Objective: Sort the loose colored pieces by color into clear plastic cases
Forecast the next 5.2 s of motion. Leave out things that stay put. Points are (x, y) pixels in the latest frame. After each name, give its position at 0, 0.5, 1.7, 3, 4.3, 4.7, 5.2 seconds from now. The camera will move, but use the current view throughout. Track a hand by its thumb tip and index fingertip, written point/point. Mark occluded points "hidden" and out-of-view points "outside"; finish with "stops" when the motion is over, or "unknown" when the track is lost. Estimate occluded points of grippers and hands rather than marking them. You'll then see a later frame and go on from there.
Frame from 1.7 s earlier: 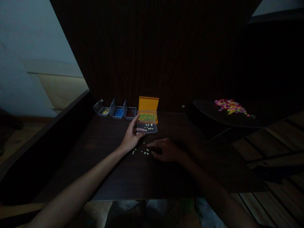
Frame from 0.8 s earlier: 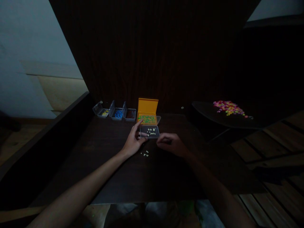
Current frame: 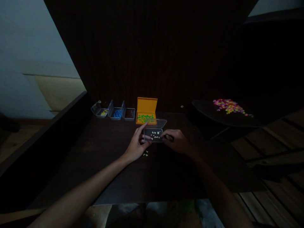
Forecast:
right hand: (164, 139)/(162, 139) (160, 144)/(157, 141) (154, 149)/(153, 140) (160, 138)/(160, 140) (148, 158)/(148, 158) (149, 159)/(144, 155) (148, 158)/(144, 158)

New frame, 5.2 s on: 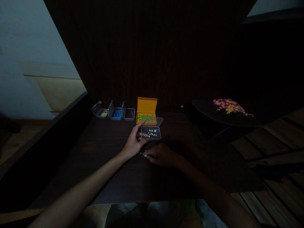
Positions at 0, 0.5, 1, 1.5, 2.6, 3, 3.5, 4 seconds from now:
right hand: (148, 158)/(144, 158) (148, 158)/(147, 155) (149, 159)/(149, 156) (152, 158)/(147, 158) (152, 158)/(148, 157) (151, 158)/(149, 160) (150, 159)/(149, 160) (157, 139)/(157, 139)

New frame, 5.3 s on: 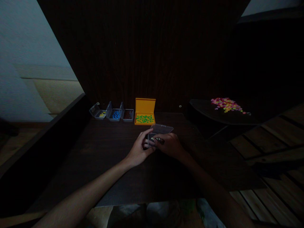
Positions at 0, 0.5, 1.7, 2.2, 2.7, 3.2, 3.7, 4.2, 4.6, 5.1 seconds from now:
clear plastic case with hinged lid: (158, 136) (152, 133) (152, 135) (158, 137) (153, 135) (146, 129) (146, 129) (146, 130) (148, 131) (155, 136)
left hand: (156, 149)/(153, 131) (150, 142)/(146, 125) (151, 143)/(147, 126) (156, 151)/(155, 133) (152, 144)/(148, 127) (145, 136)/(139, 120) (145, 137)/(140, 121) (146, 137)/(140, 121) (146, 138)/(141, 122) (154, 146)/(151, 130)
right hand: (154, 140)/(153, 140) (160, 138)/(155, 139) (156, 139)/(155, 139) (152, 144)/(152, 146) (155, 141)/(153, 141) (144, 150)/(141, 146) (144, 149)/(143, 147) (146, 147)/(145, 147) (148, 146)/(146, 146) (153, 140)/(151, 140)

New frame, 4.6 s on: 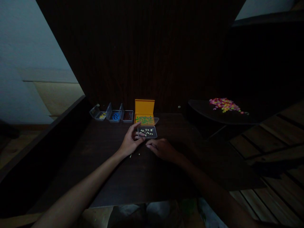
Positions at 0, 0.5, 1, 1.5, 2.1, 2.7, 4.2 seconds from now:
clear plastic case with hinged lid: (147, 131) (155, 136) (156, 137) (150, 133) (148, 131) (149, 133) (157, 138)
left hand: (146, 138)/(141, 123) (154, 147)/(150, 130) (155, 148)/(152, 132) (148, 141)/(144, 126) (146, 139)/(141, 123) (148, 141)/(143, 125) (154, 150)/(153, 134)
right hand: (148, 147)/(146, 147) (153, 141)/(150, 141) (151, 143)/(149, 144) (149, 150)/(147, 150) (141, 156)/(141, 156) (151, 140)/(151, 142) (152, 146)/(149, 146)

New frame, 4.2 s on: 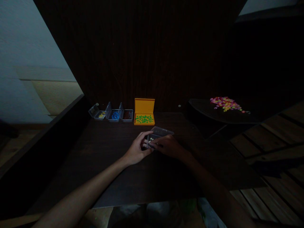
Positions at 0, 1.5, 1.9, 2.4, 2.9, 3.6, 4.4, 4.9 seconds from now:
clear plastic case with hinged lid: (157, 138) (145, 128) (145, 128) (146, 130) (149, 131) (156, 136) (158, 137) (159, 138)
small cream piece: hidden (133, 152) (133, 152) (135, 158) hidden hidden hidden hidden
left hand: (154, 150)/(153, 133) (144, 135)/(138, 120) (143, 135)/(138, 120) (145, 137)/(139, 122) (147, 139)/(142, 123) (154, 147)/(150, 130) (156, 150)/(153, 133) (156, 152)/(155, 134)
right hand: (153, 145)/(149, 146) (141, 158)/(138, 155) (138, 157)/(132, 152) (136, 160)/(136, 158) (142, 156)/(142, 157) (153, 141)/(151, 142) (151, 145)/(151, 145) (152, 147)/(152, 147)

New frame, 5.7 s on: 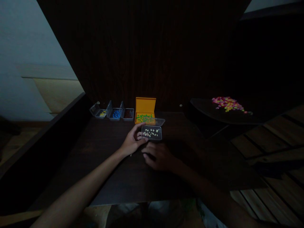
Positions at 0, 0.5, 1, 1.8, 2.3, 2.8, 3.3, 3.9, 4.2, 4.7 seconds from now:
long cream piece: (131, 155) (136, 157) (143, 156) hidden hidden hidden hidden hidden hidden hidden
left hand: (149, 140)/(145, 124) (147, 136)/(142, 121) (148, 137)/(143, 121) (152, 143)/(149, 128) (154, 144)/(150, 129) (152, 142)/(148, 128) stops
right hand: (146, 155)/(142, 154) (139, 158)/(135, 157) (145, 157)/(146, 157) (157, 140)/(158, 142) (158, 140)/(158, 142) (159, 145)/(158, 145) (158, 145)/(158, 146) stops

